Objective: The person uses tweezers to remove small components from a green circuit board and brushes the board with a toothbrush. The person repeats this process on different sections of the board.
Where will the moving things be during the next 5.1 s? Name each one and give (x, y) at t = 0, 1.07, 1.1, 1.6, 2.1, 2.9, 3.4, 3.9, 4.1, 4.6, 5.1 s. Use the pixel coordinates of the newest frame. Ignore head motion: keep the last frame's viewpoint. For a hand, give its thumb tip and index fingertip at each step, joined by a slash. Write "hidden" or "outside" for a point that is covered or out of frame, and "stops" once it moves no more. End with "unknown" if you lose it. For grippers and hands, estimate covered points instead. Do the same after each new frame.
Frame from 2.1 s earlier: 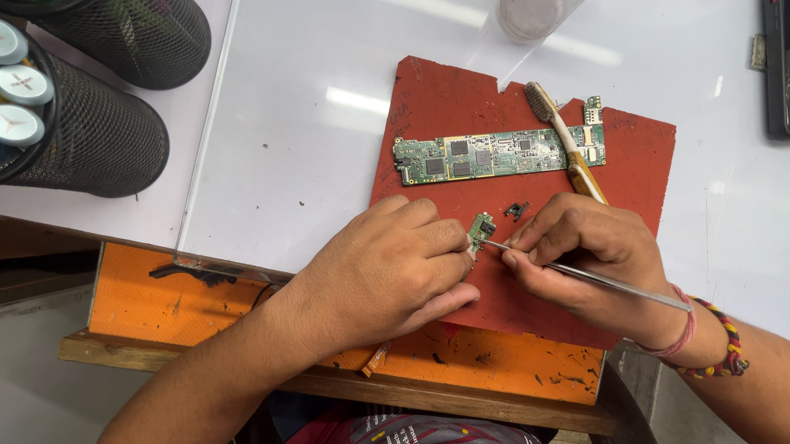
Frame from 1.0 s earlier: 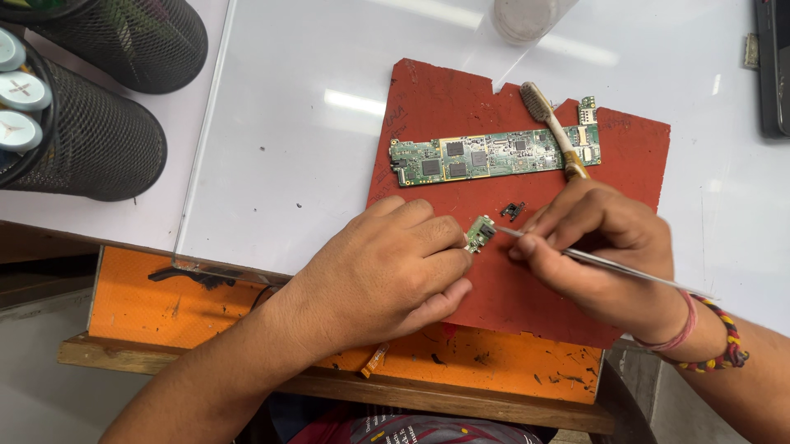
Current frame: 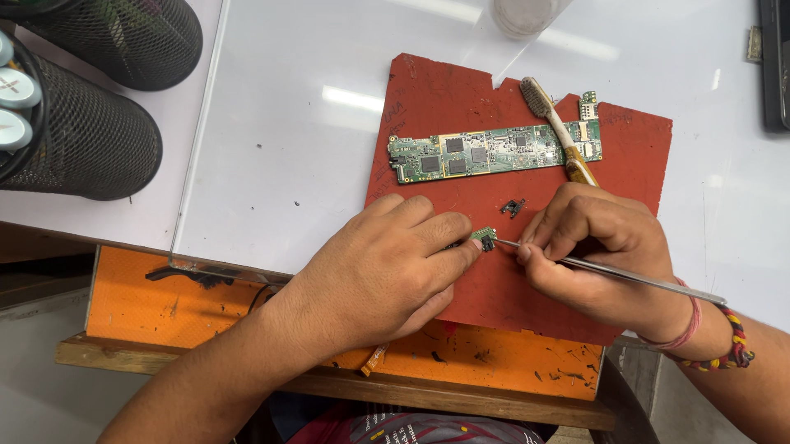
metal tweezers: (610, 271) (613, 270) (613, 270) (620, 263) (616, 266) (618, 261) (621, 261) (624, 260) (628, 260) (622, 260) (618, 259)
right hand: (524, 256)/(561, 265) (529, 258)/(571, 266) (529, 257)/(571, 267) (534, 255)/(573, 265) (530, 255)/(572, 265) (532, 253)/(569, 263) (533, 251)/(570, 262) (536, 250)/(571, 261) (539, 246)/(574, 258) (536, 248)/(572, 260) (532, 247)/(569, 259)

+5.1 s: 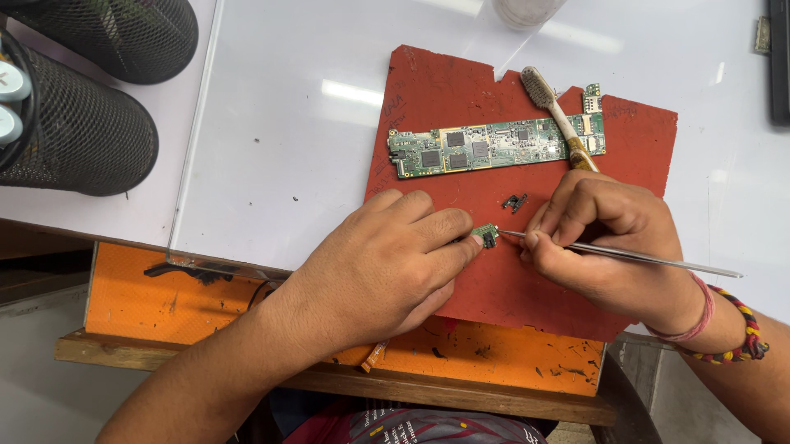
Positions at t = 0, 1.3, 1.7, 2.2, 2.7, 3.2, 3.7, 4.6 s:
small green circuit board: (481, 233) (482, 233) (482, 232) (480, 237) (480, 237) (466, 227) (481, 241) (477, 236)
metal tweezers: (621, 254) (620, 256) (620, 256) (636, 251) (616, 286) (632, 266) (597, 277) (601, 276)
left hand: (459, 273)/(478, 245) (458, 273)/(478, 245) (457, 271)/(478, 244) (460, 263)/(496, 203) (455, 248)/(466, 228) (435, 242)/(445, 229) (452, 266)/(455, 247) (466, 270)/(466, 249)
right hand: (534, 242)/(571, 254) (536, 240)/(571, 253) (535, 238)/(570, 251) (549, 227)/(579, 239) (524, 262)/(564, 275) (543, 245)/(578, 254) (521, 264)/(556, 268) (521, 257)/(556, 265)

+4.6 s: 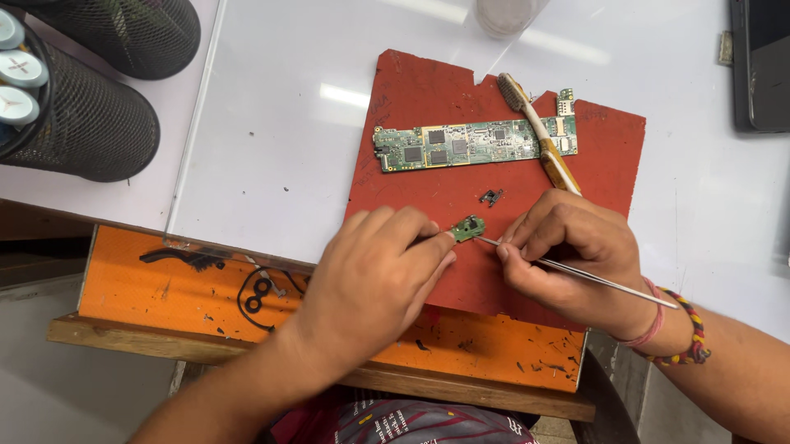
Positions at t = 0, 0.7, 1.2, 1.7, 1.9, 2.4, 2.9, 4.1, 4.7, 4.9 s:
metal tweezers: (578, 273) (557, 281) (554, 286) (551, 281) (547, 280) (551, 282) (547, 283) (650, 159) (591, 140) (591, 140)
white and yellow toothbrush: (549, 150) (549, 150) (549, 150) (549, 150) (549, 150) (549, 150) (549, 150) (549, 150) (551, 212) (538, 240)
left hand: (450, 264)/(450, 244) (462, 266)/(455, 252) (468, 280)/(456, 269) (469, 280)/(456, 270) (469, 279)/(456, 271) (469, 279)/(457, 269) (469, 279)/(457, 269) (464, 273)/(452, 264) (467, 271)/(448, 271) (468, 272)/(451, 272)
right hand: (504, 254)/(536, 262) (492, 263)/(525, 266) (487, 271)/(522, 277) (485, 270)/(517, 273) (486, 272)/(519, 274) (486, 274)/(520, 277) (486, 273)/(518, 274) (610, 149)/(631, 173) (545, 229)/(535, 197) (550, 261)/(518, 233)

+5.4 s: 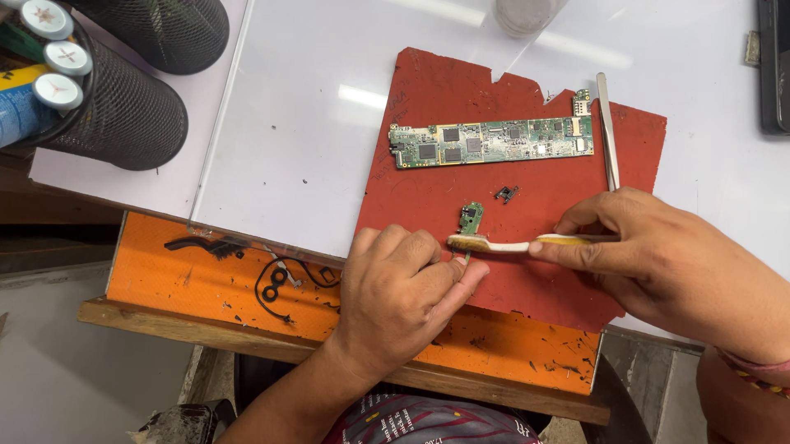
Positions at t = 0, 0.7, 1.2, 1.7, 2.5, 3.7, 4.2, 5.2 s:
small green circuit board: (469, 228) (468, 230) (465, 229) (463, 227) (461, 226) (466, 223) (473, 226) (493, 245)
metal tweezers: (609, 138) (609, 138) (609, 138) (609, 138) (609, 138) (609, 138) (682, 111) (625, 234)
white and yellow toothbrush: (555, 244) (549, 256) (543, 257) (550, 257) (546, 257) (620, 125) (641, 127) (641, 127)
left hand: (481, 275)/(461, 275) (481, 275)/(459, 280) (480, 273)/(456, 280) (480, 270)/(456, 276) (474, 272)/(451, 277) (463, 244)/(457, 214) (464, 246)/(465, 223) (478, 268)/(487, 253)
right hand: (582, 263)/(528, 242) (577, 287)/(531, 253) (568, 288)/(530, 256) (574, 297)/(532, 260) (574, 295)/(529, 259) (575, 186)/(598, 154) (628, 164)/(634, 120) (563, 249)/(575, 246)

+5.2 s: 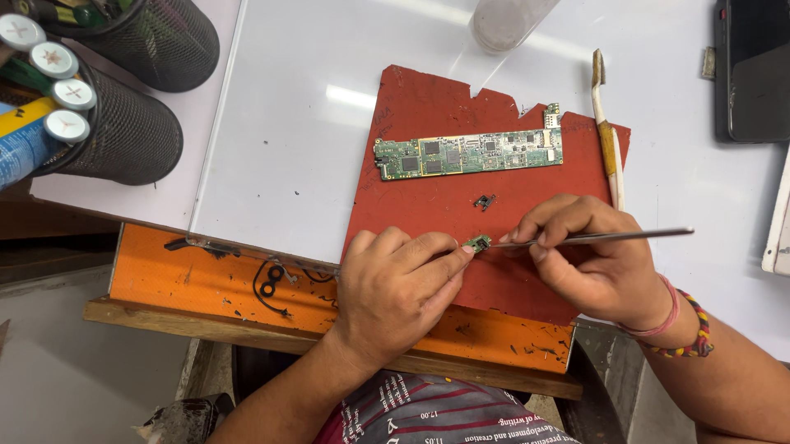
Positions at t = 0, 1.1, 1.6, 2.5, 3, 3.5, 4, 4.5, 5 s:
small green circuit board: (475, 245) (477, 247) (481, 246) (473, 248) (476, 248) (484, 246) (483, 244) (475, 228) (471, 229)
metal tweezers: (590, 238) (581, 261) (558, 241) (528, 186) (558, 239) (584, 306) (579, 277) (594, 238) (557, 269)
left hand: (461, 267)/(469, 253) (467, 269)/(472, 251) (470, 270)/(475, 245) (477, 269)/(473, 255) (477, 267)/(473, 251) (481, 262)/(472, 247) (478, 261)/(472, 248) (469, 245)/(467, 216) (471, 246)/(460, 227)
right hand: (540, 248)/(551, 245) (527, 264)/(544, 249) (519, 261)/(523, 243) (507, 231)/(502, 215) (511, 257)/(525, 246) (512, 279)/(522, 274) (517, 266)/(543, 263) (524, 240)/(555, 235) (492, 249)/(524, 255)

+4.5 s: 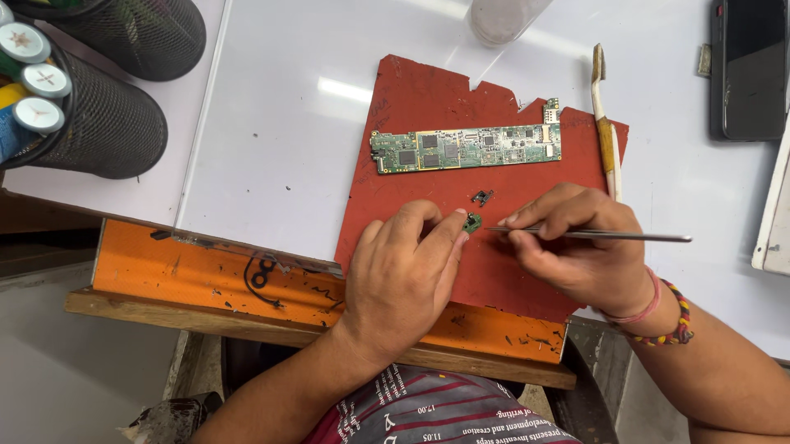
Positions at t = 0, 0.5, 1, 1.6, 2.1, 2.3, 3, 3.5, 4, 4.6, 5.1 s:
metal tweezers: (590, 234) (553, 266) (538, 264) (563, 239) (564, 244) (564, 242) (567, 234) (557, 174) stops
white and yellow toothbrush: (605, 132) (605, 132) (605, 132) (605, 132) (605, 132) (605, 132) (605, 132) (606, 139) (610, 143) (517, 308) (513, 297)
left hand: (464, 242)/(463, 212) (466, 242)/(455, 223) (463, 242)/(451, 222) (460, 243)/(452, 220) (468, 247)/(457, 224) (468, 248)/(457, 224) (468, 244)/(459, 222) (446, 244)/(459, 212) (467, 242)/(462, 213) stops
right hand: (520, 236)/(551, 232) (486, 245)/(519, 252) (481, 245)/(507, 248) (496, 232)/(522, 232) (496, 233)/(525, 243) (498, 231)/(527, 241) (504, 227)/(530, 232) (545, 185)/(568, 201) (596, 145)/(606, 123) (512, 313)/(511, 267) (495, 305)/(492, 253)

